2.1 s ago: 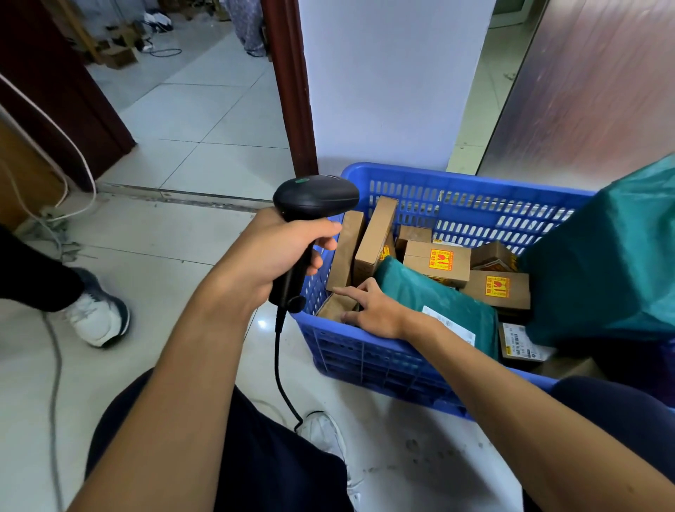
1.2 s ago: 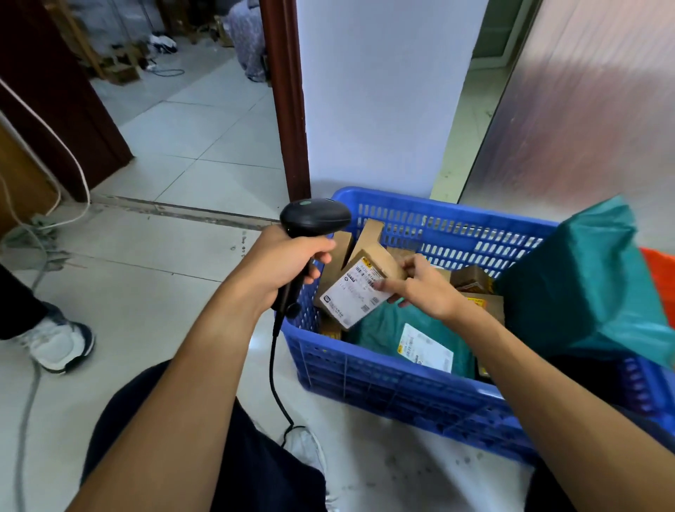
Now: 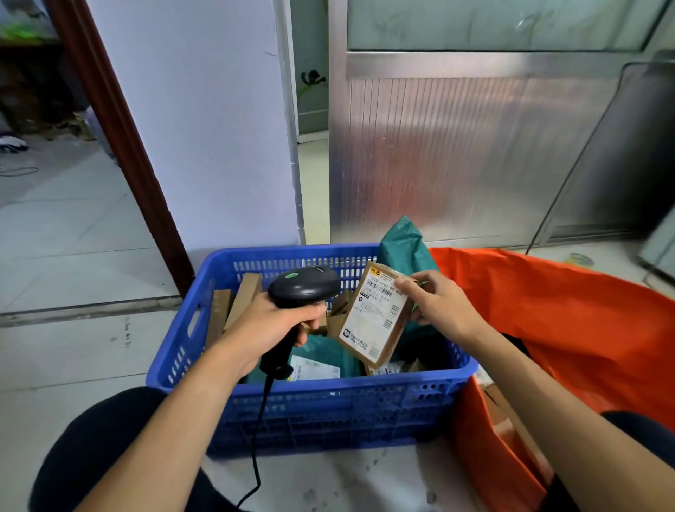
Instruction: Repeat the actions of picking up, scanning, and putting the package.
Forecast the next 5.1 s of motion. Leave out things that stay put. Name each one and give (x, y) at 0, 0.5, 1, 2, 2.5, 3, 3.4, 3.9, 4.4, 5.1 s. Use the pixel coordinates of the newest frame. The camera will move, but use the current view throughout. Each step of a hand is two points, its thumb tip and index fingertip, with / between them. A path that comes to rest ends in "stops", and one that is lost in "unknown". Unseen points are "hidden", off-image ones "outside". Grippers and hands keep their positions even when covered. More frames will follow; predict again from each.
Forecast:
black handheld barcode scanner: (295, 304) (297, 309) (300, 313) (304, 313) (376, 309) (442, 330) (447, 336) (445, 335) (439, 329) (409, 312)
small cardboard box with large white label: (377, 315) (385, 301) (386, 302) (389, 302) (460, 322) (543, 381) (527, 390) (498, 382) (480, 353) (480, 353)
left hand: (323, 309)/(323, 307) (329, 312)/(325, 317) (332, 318)/(328, 324) (336, 317)/(333, 315) (405, 318)/(393, 327) (470, 342)/(457, 350) (478, 348)/(457, 357) (474, 348)/(458, 356) (469, 341)/(449, 351) (437, 320)/(429, 326)
right hand: (395, 278)/(405, 283) (403, 270)/(417, 269) (404, 270)/(417, 270) (407, 271)/(421, 270) (488, 287)/(500, 289) (563, 337)/(583, 347) (535, 352)/(565, 344) (517, 385)/(528, 378) (507, 388)/(511, 385) (499, 344)/(502, 345)

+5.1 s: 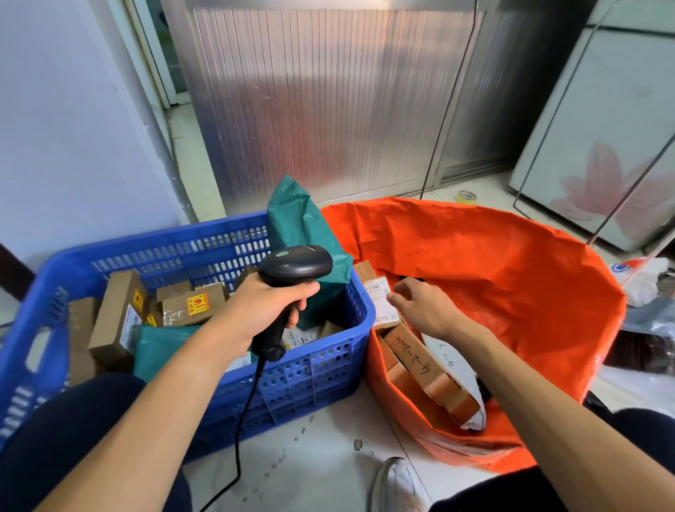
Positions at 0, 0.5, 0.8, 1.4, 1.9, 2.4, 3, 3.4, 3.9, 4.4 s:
black handheld barcode scanner: (287, 284) (213, 278) (153, 287) outside outside outside outside outside outside outside
flat cardboard box with barcode label and yellow sticker: (120, 316) (120, 316) (120, 316) (120, 316) (120, 316) (120, 316) (122, 320) (123, 319) (193, 333) (248, 331)
left hand: (317, 286)/(312, 294) (249, 276)/(245, 281) (190, 281)/(186, 285) (39, 314)/(41, 319) outside outside outside outside outside outside
right hand: (389, 294)/(394, 293) (320, 254)/(323, 255) (263, 257)/(268, 262) (168, 286)/(179, 292) (127, 319)/(134, 318) (112, 345)/(77, 333) (124, 334)/(98, 327) (142, 314)/(103, 307) (181, 338)/(159, 311) (208, 358)/(230, 321)

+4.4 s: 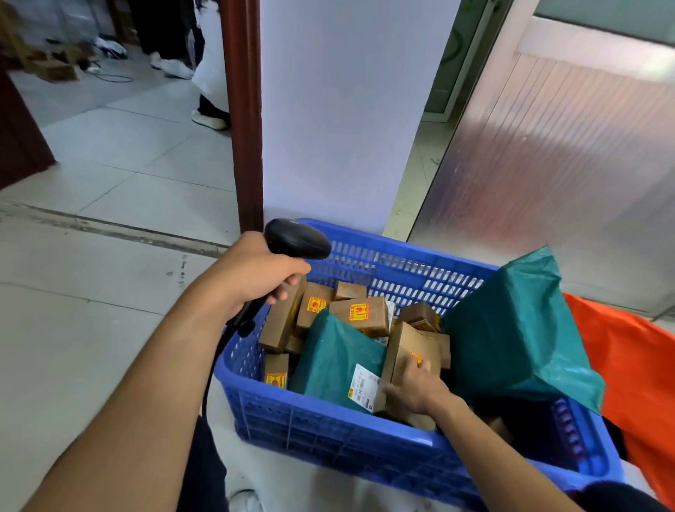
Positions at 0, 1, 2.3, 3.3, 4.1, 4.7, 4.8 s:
black handheld barcode scanner: (285, 257) (337, 275) (345, 276) (427, 383) (440, 407) (454, 422) (457, 425)
flat cardboard box with barcode label and yellow sticker: (410, 373) (406, 377) (436, 385) (522, 352) (508, 369) (503, 373) (502, 374)
left hand: (304, 267)/(298, 277) (353, 288)/(343, 294) (362, 291)/(357, 293) (444, 413)/(453, 379) (455, 431)/(453, 423) (466, 446)/(460, 450) (472, 446)/(468, 459)
right hand: (380, 384)/(406, 356) (388, 404)/(423, 375) (446, 387)/(461, 375) (593, 347)/(582, 341) (566, 356)/(559, 347) (562, 356)/(553, 347) (559, 356)/(553, 346)

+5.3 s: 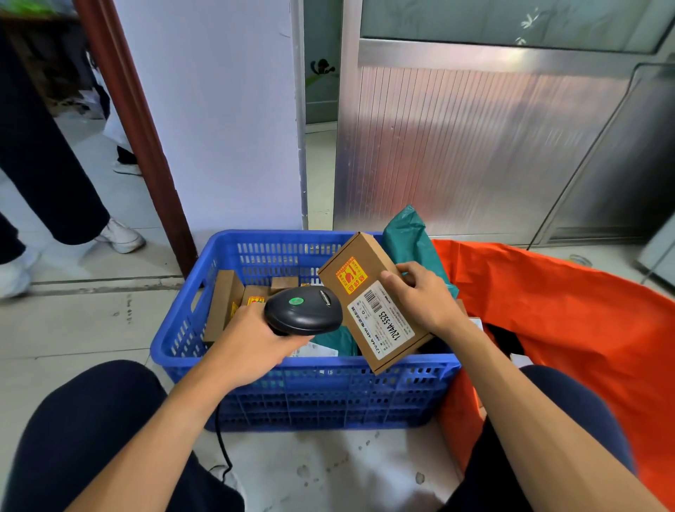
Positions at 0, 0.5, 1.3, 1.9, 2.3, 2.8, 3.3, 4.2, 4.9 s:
black handheld barcode scanner: (299, 316) (296, 314) (306, 294) (392, 298) (424, 310) (443, 315) (435, 314) (424, 317) (364, 296)
flat cardboard box with barcode label and yellow sticker: (376, 302) (377, 302) (405, 294) (499, 332) (530, 374) (509, 409) (523, 374) (477, 300) (484, 318)
left hand: (317, 329)/(305, 337) (316, 327)/(300, 340) (317, 308)/(315, 315) (400, 317)/(402, 297) (435, 319)/(433, 302) (455, 326)/(453, 309) (447, 323)/(444, 307) (436, 327)/(431, 311) (376, 304)/(375, 294)
right hand: (383, 270)/(392, 269) (383, 269)/(393, 269) (411, 261)/(422, 259) (526, 301)/(534, 297) (555, 361)/(578, 337) (554, 421)/(570, 427) (581, 377)/(585, 379) (528, 320)/(534, 314) (503, 311)/(491, 320)

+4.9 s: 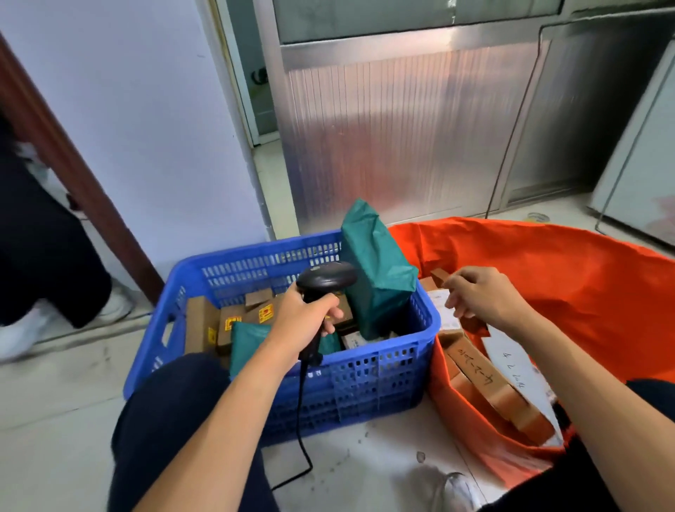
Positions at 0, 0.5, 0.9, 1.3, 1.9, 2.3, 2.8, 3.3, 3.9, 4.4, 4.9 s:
black handheld barcode scanner: (322, 296) (219, 308) (131, 333) (133, 319) (172, 296) (189, 293) (186, 299) (187, 284) (191, 304) (196, 309) (210, 313)
cardboard box with two yellow fragile stickers: (264, 312) (264, 312) (264, 312) (264, 312) (264, 312) (264, 312) (269, 312) (286, 280) (278, 285) (271, 293) (273, 293)
left hand: (334, 302)/(333, 292) (233, 308)/(235, 304) (145, 331)/(149, 324) (146, 316)/(151, 313) (185, 298)/(184, 294) (207, 289)/(204, 285) (198, 298)/(197, 299) (198, 284)/(198, 287) (211, 286)/(213, 301) (219, 288)/(225, 298) (231, 296)/(230, 296)
right hand: (454, 283)/(445, 294) (345, 278)/(343, 290) (288, 290)/(285, 304) (252, 299)/(255, 312) (276, 303)/(285, 311) (284, 314)/(293, 315) (280, 308)/(294, 312) (295, 286)/(306, 276) (322, 293)/(294, 264) (314, 302)/(286, 272) (313, 299)/(302, 243)

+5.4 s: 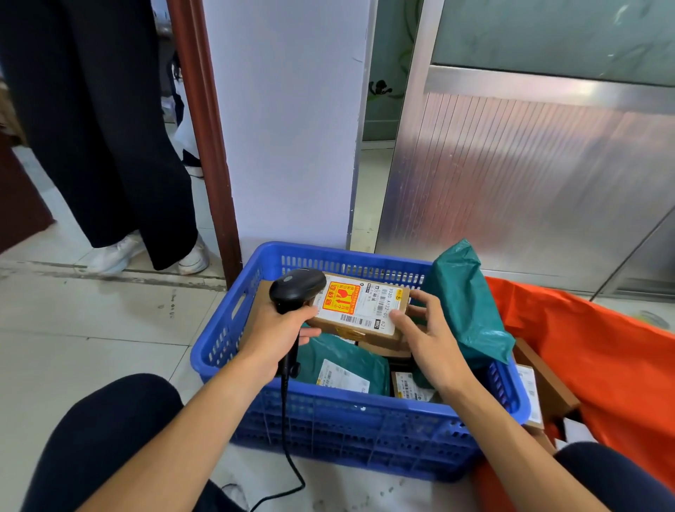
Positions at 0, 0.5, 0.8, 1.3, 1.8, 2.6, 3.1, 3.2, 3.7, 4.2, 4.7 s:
black handheld barcode scanner: (294, 307) (300, 301) (323, 314) (327, 335) (305, 314) (322, 323) (329, 325) (335, 327) (368, 353) (377, 359) (424, 354)
cardboard box with two yellow fragile stickers: (361, 309) (385, 318) (374, 349) (376, 369) (360, 329) (409, 308) (421, 305) (430, 308) (485, 352) (522, 370) (618, 441)
left hand: (316, 306)/(310, 294) (320, 301)/(315, 293) (350, 316)/(345, 303) (365, 336)/(357, 331) (339, 302)/(332, 303) (360, 323)/(348, 323) (372, 334)/(350, 333) (381, 338)/(349, 336) (408, 362)/(393, 369) (415, 369)/(402, 375) (445, 368)/(444, 367)
right hand: (394, 310)/(403, 291) (420, 299)/(435, 290) (402, 307)/(400, 309) (394, 305)/(386, 317) (355, 347)/(354, 337) (394, 323)/(417, 316) (408, 321)/(435, 313) (417, 324)/(445, 318) (469, 374)/(500, 359) (503, 388)/(535, 374) (611, 459)/(655, 464)

